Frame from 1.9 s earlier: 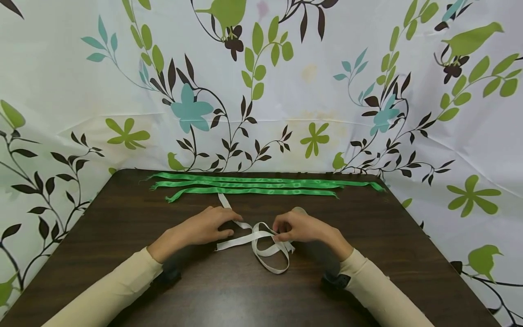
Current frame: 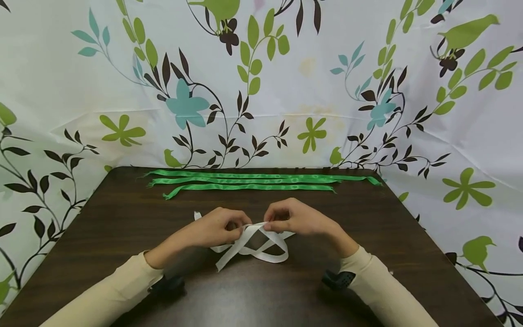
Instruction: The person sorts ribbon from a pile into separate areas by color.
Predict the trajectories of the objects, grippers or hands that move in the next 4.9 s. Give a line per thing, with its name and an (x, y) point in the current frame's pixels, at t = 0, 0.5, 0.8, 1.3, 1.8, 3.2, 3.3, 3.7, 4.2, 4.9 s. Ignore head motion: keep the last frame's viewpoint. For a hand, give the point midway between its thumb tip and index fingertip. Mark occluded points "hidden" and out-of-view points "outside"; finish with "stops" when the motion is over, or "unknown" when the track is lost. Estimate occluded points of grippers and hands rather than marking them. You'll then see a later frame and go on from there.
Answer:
white satin ribbon: (257, 226) (262, 219) (266, 209) (270, 197) (270, 188) (274, 192) (277, 191) (280, 195) (279, 210) (279, 211)
left hand: (244, 232) (240, 236) (238, 232) (231, 220) (223, 206) (203, 206) (203, 205) (200, 202) (201, 211) (196, 217)
right hand: (263, 231) (274, 215) (287, 200) (306, 183) (323, 173) (350, 181) (353, 180) (359, 189) (357, 201) (356, 205)

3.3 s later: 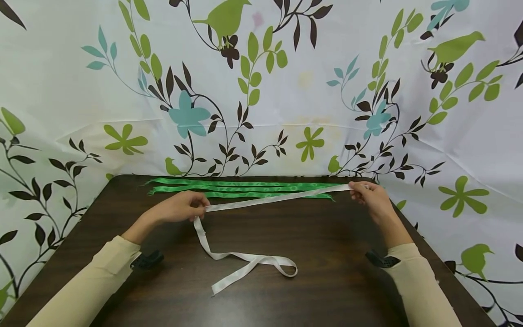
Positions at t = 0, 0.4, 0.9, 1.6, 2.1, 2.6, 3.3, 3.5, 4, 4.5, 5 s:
white satin ribbon: (276, 198) (279, 202) (278, 217) stops
left hand: (203, 212) (200, 209) (201, 218) (196, 223) (193, 217) (199, 204) (232, 252) (231, 254) (235, 251) (241, 251) (240, 246)
right hand: (350, 187) (357, 196) (355, 208) (354, 211) (363, 204) (351, 185) (327, 198) (320, 203) (292, 224) (262, 251) (262, 259)

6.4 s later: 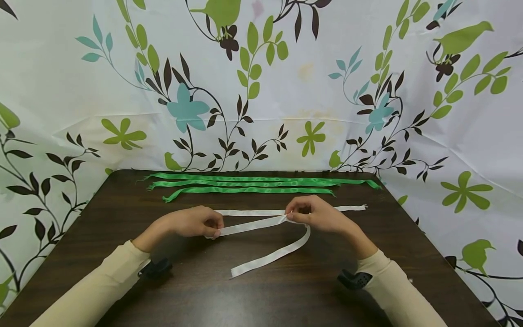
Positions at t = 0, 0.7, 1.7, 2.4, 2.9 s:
left hand: (215, 237) (202, 223) (195, 219) (188, 216) (184, 216)
right hand: (285, 219) (298, 216) (339, 232) (369, 235) (381, 225)

